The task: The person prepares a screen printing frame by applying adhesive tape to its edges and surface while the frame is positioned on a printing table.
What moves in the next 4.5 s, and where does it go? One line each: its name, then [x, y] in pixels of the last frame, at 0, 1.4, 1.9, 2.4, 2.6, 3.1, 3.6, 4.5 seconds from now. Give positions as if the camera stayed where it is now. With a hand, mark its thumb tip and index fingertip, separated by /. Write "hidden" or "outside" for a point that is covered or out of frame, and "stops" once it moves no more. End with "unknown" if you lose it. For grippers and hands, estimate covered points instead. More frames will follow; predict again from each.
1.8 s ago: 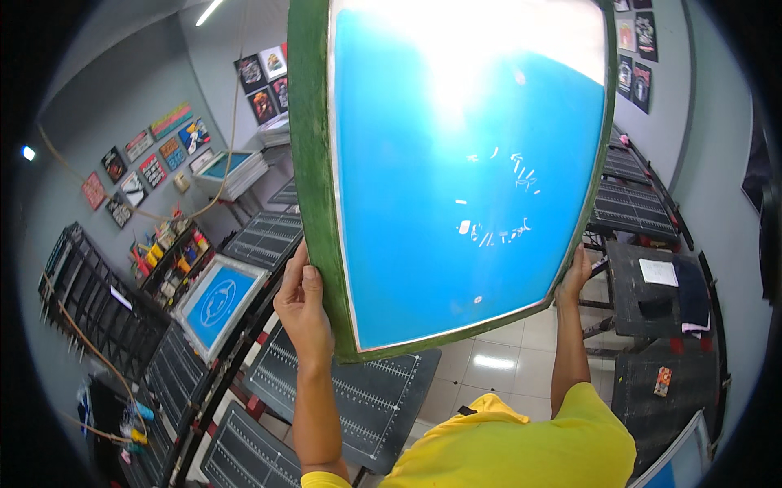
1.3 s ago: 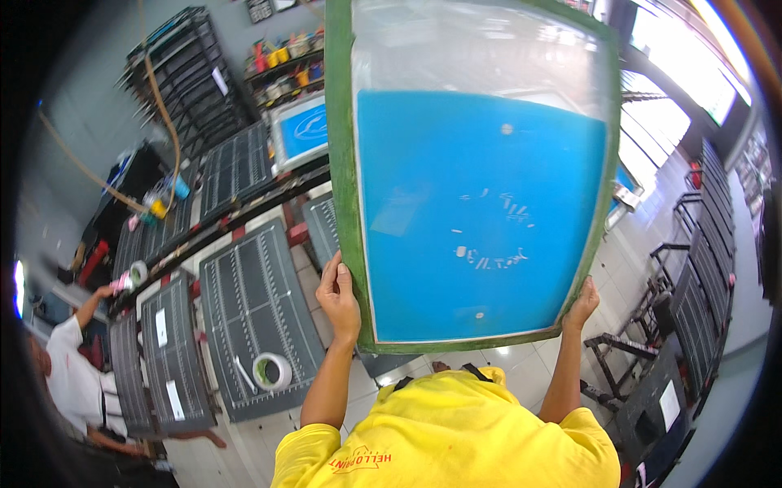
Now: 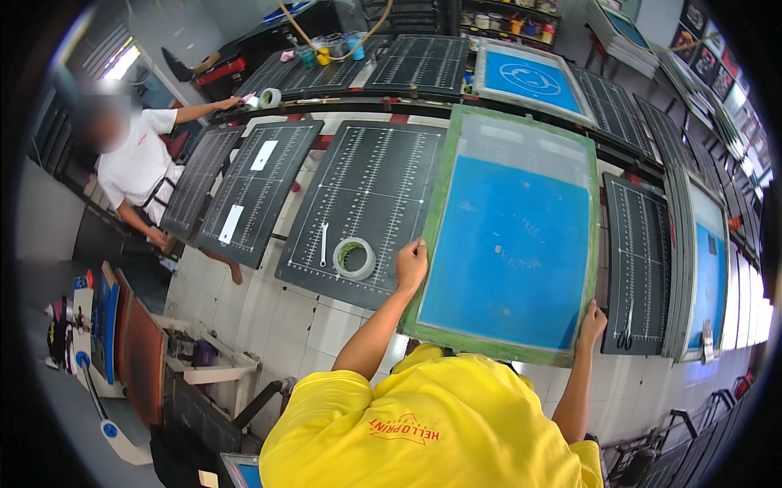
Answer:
roll of clear tape with green core: [354, 259] [422, 285] [440, 298] [441, 306] [441, 309] [444, 318] [450, 314] [439, 339]
left hand: [422, 240]/[424, 241] [429, 319]/[421, 304] [451, 331]/[440, 317] [456, 342]/[445, 323] [457, 345]/[446, 326] [460, 353]/[450, 334] [467, 351]/[455, 333] [468, 370]/[451, 355]
right hand: [594, 299]/[587, 313] [445, 303]/[441, 275] [465, 320]/[466, 297] [467, 329]/[467, 312] [469, 329]/[470, 310] [471, 332]/[472, 308] [481, 326]/[476, 304] [465, 330]/[461, 323]

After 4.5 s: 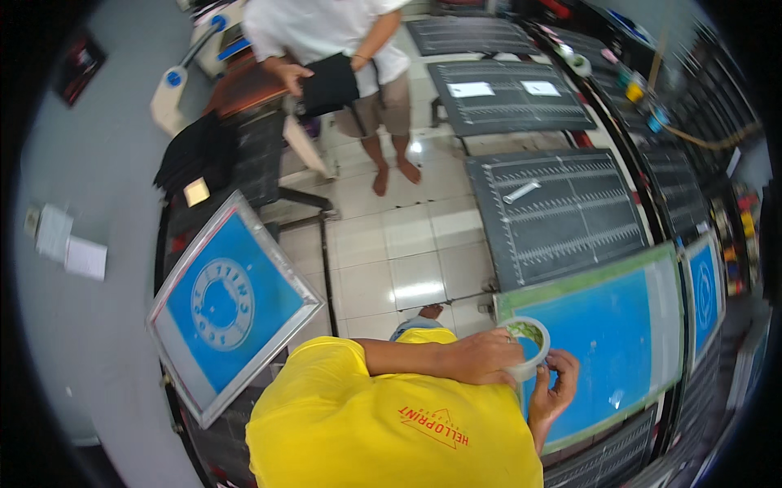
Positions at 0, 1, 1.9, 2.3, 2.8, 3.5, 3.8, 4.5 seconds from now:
roll of clear tape with green core: [520, 346] [536, 344] [530, 346] [537, 342] stops
left hand: [511, 388]/[514, 366] [513, 380]/[528, 359] [507, 382]/[520, 361] [521, 376]/[528, 356] [521, 372]/[532, 352] [526, 374]/[534, 355] stops

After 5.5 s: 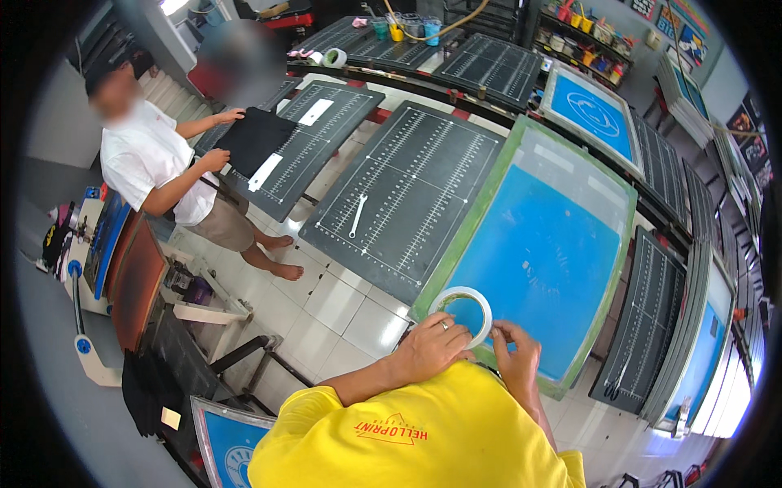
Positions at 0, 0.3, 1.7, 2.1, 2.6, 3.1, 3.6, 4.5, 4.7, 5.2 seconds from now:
roll of clear tape with green core: [461, 317] [461, 325] [458, 326] [457, 333] [443, 314] [440, 381] [446, 369] [396, 244] stops
piece of clear tape: hidden hidden hidden hidden [487, 327] hidden hidden [542, 320] [538, 324] [556, 445]
left hand: [471, 355]/[466, 340] [468, 361]/[466, 344] [462, 367]/[460, 346] [462, 367]/[459, 343] [464, 334]/[450, 317] [456, 431]/[451, 422] [466, 395]/[457, 358] [477, 294]/[476, 270] [528, 325]/[535, 296] [523, 466]/[512, 458]
right hand: [494, 332]/[497, 324] [491, 336]/[496, 332] [486, 341]/[488, 336] [483, 340]/[485, 336] [502, 340]/[507, 338] [548, 454]/[570, 464] [563, 448]/[590, 455] [559, 330]/[566, 329] [557, 334]/[564, 334] [558, 461]/[577, 460]

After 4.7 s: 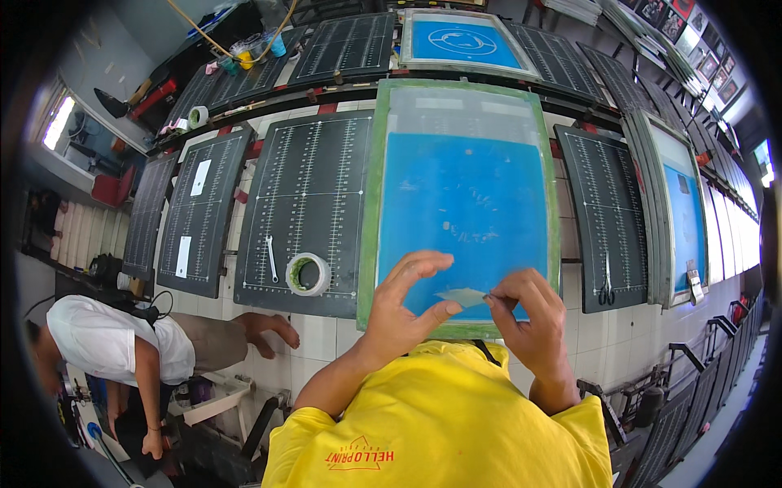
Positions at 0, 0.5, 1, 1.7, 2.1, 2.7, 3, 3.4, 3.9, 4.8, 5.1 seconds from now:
piece of clear tape: [466, 296] [514, 444] hidden hidden [489, 230] [463, 213] [462, 211] [475, 199] [474, 193] [465, 203] [458, 204]
piece of clear tape: hidden hidden hidden [385, 275] [354, 248] [359, 290] [360, 285] [363, 284] [364, 283] [362, 287] [361, 289]
left hand: [454, 303]/[447, 270] [475, 483]/[450, 484] outside [379, 270]/[375, 261] [339, 265]/[336, 253] [342, 300]/[343, 293] [337, 294]/[342, 288] [342, 291]/[348, 286] [344, 291]/[348, 285] [342, 294]/[348, 289] [338, 296]/[345, 292]
right hand: [493, 296]/[499, 295] [526, 460]/[547, 455] [525, 474]/[556, 456] [537, 442]/[558, 430] [499, 233]/[503, 236] [463, 204]/[471, 216] [459, 202]/[467, 212] [480, 198]/[487, 197] [482, 194]/[482, 188] [469, 200]/[473, 205] [461, 199]/[467, 205]

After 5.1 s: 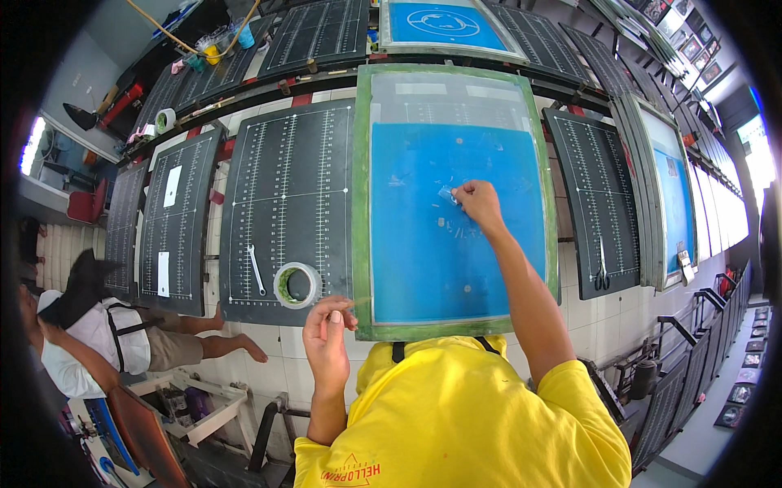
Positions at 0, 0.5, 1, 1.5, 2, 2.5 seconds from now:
piece of clear tape: [360, 303] [359, 303] [358, 305] [364, 309] [393, 322] [399, 325]
left hand: [336, 313]/[343, 307] [334, 312]/[340, 306] [332, 315]/[340, 310] [344, 318]/[352, 312] [371, 329]/[381, 323] [376, 332]/[386, 326]
right hand: [452, 191]/[458, 196] [451, 193]/[458, 197] [450, 193]/[467, 190] [451, 217]/[453, 195] [458, 214]/[463, 190] [438, 212]/[442, 186]

